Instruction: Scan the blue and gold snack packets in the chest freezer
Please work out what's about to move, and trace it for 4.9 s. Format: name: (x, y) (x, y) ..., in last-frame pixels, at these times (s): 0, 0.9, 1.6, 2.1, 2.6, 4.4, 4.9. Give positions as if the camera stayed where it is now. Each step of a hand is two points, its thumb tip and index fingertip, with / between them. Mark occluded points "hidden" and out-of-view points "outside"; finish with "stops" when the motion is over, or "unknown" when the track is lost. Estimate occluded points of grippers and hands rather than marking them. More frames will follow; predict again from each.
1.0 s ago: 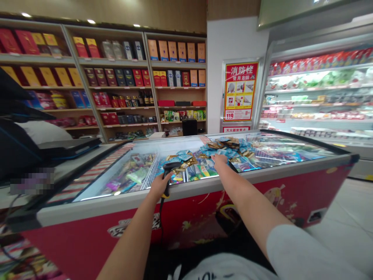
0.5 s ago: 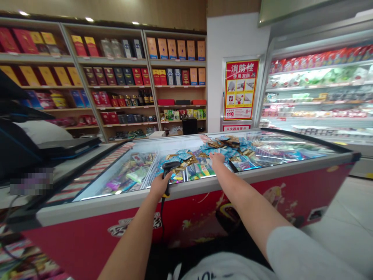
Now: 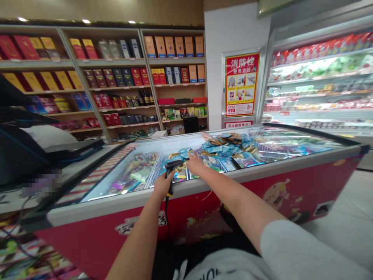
black and yellow barcode scanner: (176, 166) (186, 163) (187, 166) (187, 166) (188, 166) (166, 166) (168, 167)
blue snack packet: (186, 155) (202, 162) (205, 163) (204, 164) (205, 163) hidden hidden
right hand: (187, 165)/(187, 165) (205, 165)/(206, 158) (210, 162)/(207, 158) (210, 161)/(207, 158) (210, 161)/(207, 158) (200, 160)/(197, 159) (189, 163)/(189, 165)

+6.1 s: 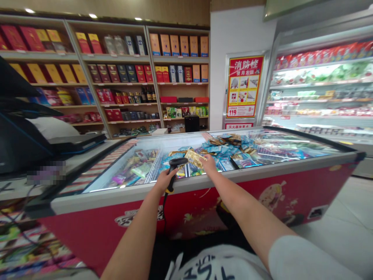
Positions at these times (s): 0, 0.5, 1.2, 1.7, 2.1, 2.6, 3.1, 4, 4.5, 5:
black and yellow barcode scanner: (176, 164) (176, 164) (174, 164) (162, 161) (165, 164) (166, 164) (167, 163) (173, 164) stops
gold snack packet: (195, 158) (195, 158) (206, 157) (213, 160) (216, 162) (216, 162) (216, 162) (216, 162) (216, 162) hidden
blue snack packet: hidden hidden hidden hidden hidden (179, 157) (191, 161) (193, 158) (194, 159) (214, 158)
left hand: (178, 169)/(177, 175) (178, 169)/(176, 177) (177, 168)/(175, 176) (167, 164)/(168, 168) (170, 167)/(169, 174) (169, 167)/(169, 174) (170, 168)/(170, 174) (175, 170)/(173, 178) stops
right hand: (200, 158)/(202, 158) (201, 158)/(202, 157) (206, 160)/(209, 158) (211, 161)/(211, 158) (191, 165)/(188, 161) (181, 168)/(178, 161) (196, 158)/(197, 156) (198, 162)/(198, 161) (200, 162)/(200, 157) (214, 156)/(216, 155)

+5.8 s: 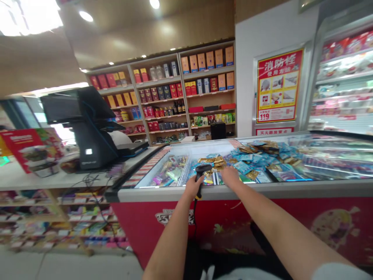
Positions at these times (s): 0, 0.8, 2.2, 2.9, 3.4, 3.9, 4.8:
gold snack packet: (220, 165) (222, 171) (222, 165) (223, 166) (236, 166) (239, 166) (245, 166)
right hand: (220, 171)/(222, 173) (225, 177)/(225, 167) (230, 168)/(228, 168) (230, 168)/(228, 169) (241, 167)/(241, 162) unknown

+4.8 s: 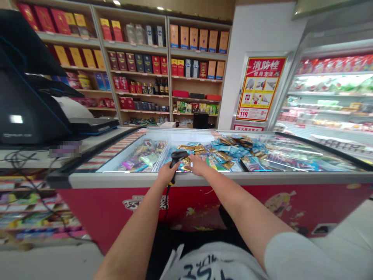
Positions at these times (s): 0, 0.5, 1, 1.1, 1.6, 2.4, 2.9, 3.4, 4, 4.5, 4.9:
gold snack packet: (186, 164) (189, 164) (192, 163) (197, 159) (200, 156) (211, 156) (224, 157) (225, 157) (225, 157) hidden hidden
gold snack packet: hidden hidden hidden hidden hidden hidden hidden (199, 149) (197, 155) (204, 154) (203, 153)
right hand: (185, 166)/(188, 158) (190, 165)/(190, 165) (194, 167)/(197, 156) (198, 164)/(199, 156) (205, 161)/(203, 155) (212, 154)/(216, 152) (228, 153)/(233, 149) (203, 158)/(203, 158) (201, 159)/(197, 157) (214, 154)/(212, 152) (211, 157)/(210, 154)

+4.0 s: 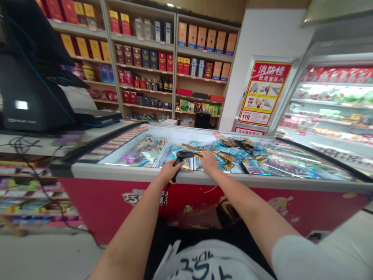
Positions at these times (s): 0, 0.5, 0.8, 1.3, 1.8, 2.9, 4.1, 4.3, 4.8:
black and yellow barcode scanner: (182, 156) (182, 156) (183, 157) (183, 158) (184, 158) (184, 157) (169, 149) stops
gold snack packet: (199, 153) (205, 153) (204, 152) (202, 156) (200, 155) (225, 158) stops
gold snack packet: hidden hidden hidden hidden hidden (199, 151) (194, 157) (193, 163) (192, 164)
blue snack packet: hidden hidden hidden hidden hidden hidden (205, 146) (205, 146) (197, 146)
left hand: (184, 163)/(180, 168) (184, 163)/(180, 168) (185, 163)/(181, 169) (185, 164)/(180, 170) (185, 164)/(181, 170) (185, 164)/(181, 170) (171, 153)/(173, 157) (173, 154)/(175, 160) (173, 156)/(174, 164)
right hand: (202, 158)/(198, 156) (215, 154)/(214, 152) (212, 156)/(211, 154) (210, 158)/(205, 157) (208, 161)/(208, 152) (230, 152)/(232, 151) (190, 153)/(196, 149) (188, 157)/(191, 152) (191, 141)/(196, 139)

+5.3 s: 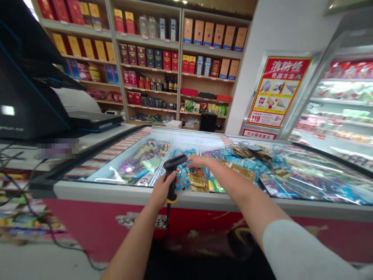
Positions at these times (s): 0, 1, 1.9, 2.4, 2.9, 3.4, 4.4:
black and yellow barcode scanner: (173, 165) (181, 171) (186, 168) (200, 172) (199, 172) (196, 170) (194, 170)
blue snack packet: (191, 162) (195, 160) (219, 170) (220, 169) (219, 168) (218, 169) (238, 170)
left hand: (176, 172)/(176, 180) (185, 177)/(183, 185) (191, 175)/(189, 182) (204, 178)/(200, 185) (203, 178)/(200, 185) (199, 177)/(198, 182) (197, 176)/(195, 180)
right hand: (189, 168)/(186, 161) (188, 164)/(196, 159) (221, 169)/(218, 165) (219, 175)/(222, 177) (221, 175)/(222, 176) (220, 175)/(222, 178) (232, 171)/(239, 164)

